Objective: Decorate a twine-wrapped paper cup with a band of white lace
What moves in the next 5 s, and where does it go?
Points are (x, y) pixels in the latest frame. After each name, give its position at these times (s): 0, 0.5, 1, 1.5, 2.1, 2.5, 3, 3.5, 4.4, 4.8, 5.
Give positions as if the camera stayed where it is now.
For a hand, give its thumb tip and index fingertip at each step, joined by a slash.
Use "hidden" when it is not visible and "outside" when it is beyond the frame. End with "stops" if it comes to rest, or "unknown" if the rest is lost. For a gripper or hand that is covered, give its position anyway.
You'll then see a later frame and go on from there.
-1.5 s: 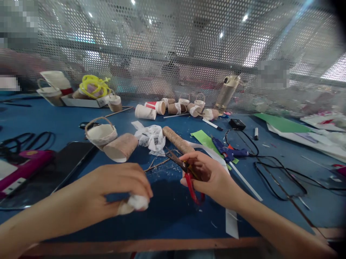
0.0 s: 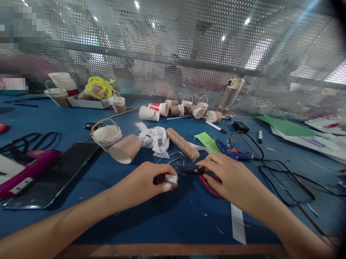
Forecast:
red and yellow scissors: (201, 172) (212, 167) stops
white lace strip: (171, 180) (174, 191) (187, 184) (173, 179) (177, 191) (179, 186) (182, 184) (184, 185) (188, 179) (188, 169) (189, 167)
twine-wrapped paper cup: (126, 149) (126, 149) (126, 149) (126, 149) (126, 149) (126, 149) (126, 149) (128, 151) (165, 197) (176, 190) (178, 189)
left hand: (171, 187)/(175, 186) (177, 199)/(175, 192) (169, 188)/(173, 187) (180, 176)/(178, 179) (179, 189)/(181, 174) (179, 187)/(175, 185) (167, 175)/(173, 172) (134, 142)/(141, 144) (161, 174)/(178, 164) (171, 168)/(182, 159) (171, 169)/(183, 157)
right hand: (206, 176)/(196, 169) (181, 196)/(178, 194) (193, 185)/(197, 188) (176, 195)/(183, 188) (178, 194)/(178, 185) (187, 176)/(187, 177) (189, 177)/(184, 175) (189, 179)/(183, 178) (195, 176)/(185, 180) (187, 183)/(186, 175) (188, 179)/(186, 174)

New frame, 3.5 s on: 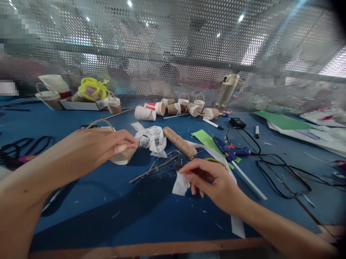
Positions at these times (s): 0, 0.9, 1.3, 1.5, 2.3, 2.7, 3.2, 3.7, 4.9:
white lace strip: (181, 183) (184, 177) (184, 167) (185, 165) (187, 162) (178, 158) (170, 158) (172, 159) (173, 166)
twine-wrapped paper cup: (123, 152) (162, 196) (173, 189) (174, 188) stops
left hand: (129, 143)/(136, 145) (158, 173)/(175, 163) (168, 167)/(179, 158) (167, 168)/(179, 156) (166, 165)/(172, 142) (165, 164)/(173, 152) (168, 165)/(164, 159) (167, 163)/(165, 163) (166, 168)/(170, 171)
right hand: (186, 177)/(180, 177) (192, 174)/(182, 178) (184, 181)/(182, 174) (185, 177)/(182, 172) (191, 172)/(186, 166) (191, 178)/(181, 163) (183, 201)/(171, 169) (190, 179)/(177, 170) (183, 180)/(179, 165)

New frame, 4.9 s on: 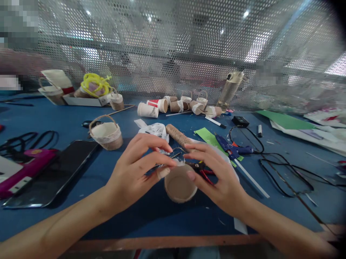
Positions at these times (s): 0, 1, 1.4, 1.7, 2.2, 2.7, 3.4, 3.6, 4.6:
white lace strip: (177, 162) (175, 154) (176, 182) (174, 223) (180, 197) (180, 200) (181, 207) (182, 208) (182, 190)
twine-wrapped paper cup: (181, 183) (181, 183) (181, 183) (181, 183) (181, 183) (180, 182) (180, 200) (180, 204) (181, 200)
left hand: (171, 164)/(175, 166) (157, 170)/(163, 159) (152, 185)/(154, 162) (150, 218)/(166, 197) (152, 203)/(169, 194) (155, 200)/(171, 189) (156, 205)/(171, 199) (157, 204)/(171, 201) (162, 185)/(165, 184)
right hand: (188, 176)/(183, 161) (195, 176)/(187, 154) (209, 187)/(211, 179) (201, 228)/(185, 194) (201, 216)/(186, 192) (200, 215)/(184, 192) (201, 198)/(199, 195) (202, 200)/(200, 197) (201, 180)/(196, 181)

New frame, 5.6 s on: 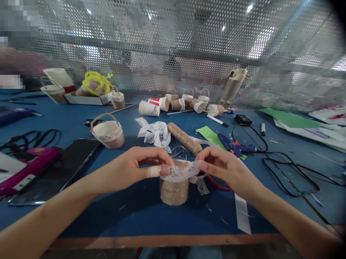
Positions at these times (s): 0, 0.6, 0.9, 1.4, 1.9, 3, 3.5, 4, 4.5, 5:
red and yellow scissors: (214, 180) (214, 180) (214, 180) (206, 165) (204, 166) (214, 150) (212, 160) (202, 171) stops
white lace strip: (181, 172) (181, 171) (196, 174) (207, 199) stops
twine-wrapped paper cup: (175, 185) (175, 187) (170, 175) (169, 168) (171, 169) (189, 172) (184, 172) (173, 159) stops
left hand: (170, 170)/(171, 171) (167, 170)/(168, 169) (170, 184)/(167, 174) (167, 172)/(158, 172) (174, 176)/(175, 147) (182, 196)/(186, 154) (183, 194)/(189, 156) (176, 182)/(177, 145) (177, 180)/(177, 147) (180, 174)/(175, 143)
right hand: (197, 165)/(200, 167) (195, 164)/(199, 167) (220, 170)/(218, 172) (213, 165)/(211, 166) (223, 174)/(213, 168) (201, 156)/(203, 154) (196, 168)/(205, 165) (190, 187)/(201, 168) (187, 184)/(202, 168) (188, 184)/(202, 170)

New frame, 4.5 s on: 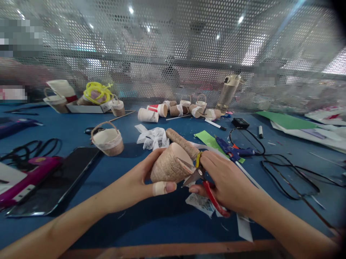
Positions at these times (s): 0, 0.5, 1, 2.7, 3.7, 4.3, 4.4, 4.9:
twine-wrapped paper cup: (172, 165) (171, 163) (171, 162) (175, 183) (178, 189) (180, 194) (181, 197) (182, 202)
left hand: (175, 185)/(175, 152) (178, 180)/(173, 149) (178, 180)/(173, 146) (171, 184)/(168, 163) unknown
right hand: (186, 189)/(200, 173) (186, 189)/(200, 175) (186, 193)/(201, 175) (204, 171)/(203, 169) (215, 167)/(208, 169) (212, 168)/(208, 166) (215, 168)/(208, 168) (219, 164)/(211, 170)

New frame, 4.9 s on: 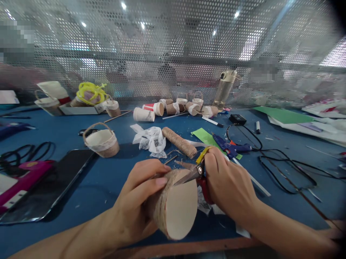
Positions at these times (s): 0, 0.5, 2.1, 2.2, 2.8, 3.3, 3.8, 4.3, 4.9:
red and yellow scissors: (200, 171) (200, 171) (202, 170) (202, 171) (202, 171) (201, 168) (199, 167) (202, 162) (202, 166)
twine-wrapped paper cup: (174, 204) (174, 205) (179, 212) (179, 212) (181, 212) (180, 208) (179, 203) (177, 207) (177, 205)
right hand: (214, 162)/(206, 169) (212, 159)/(207, 162) (208, 157)/(211, 165) (208, 158)/(212, 166) (205, 158)/(213, 164) (211, 156)/(212, 164) (215, 157)/(209, 160) (202, 158)/(208, 163) (206, 165)/(200, 158)

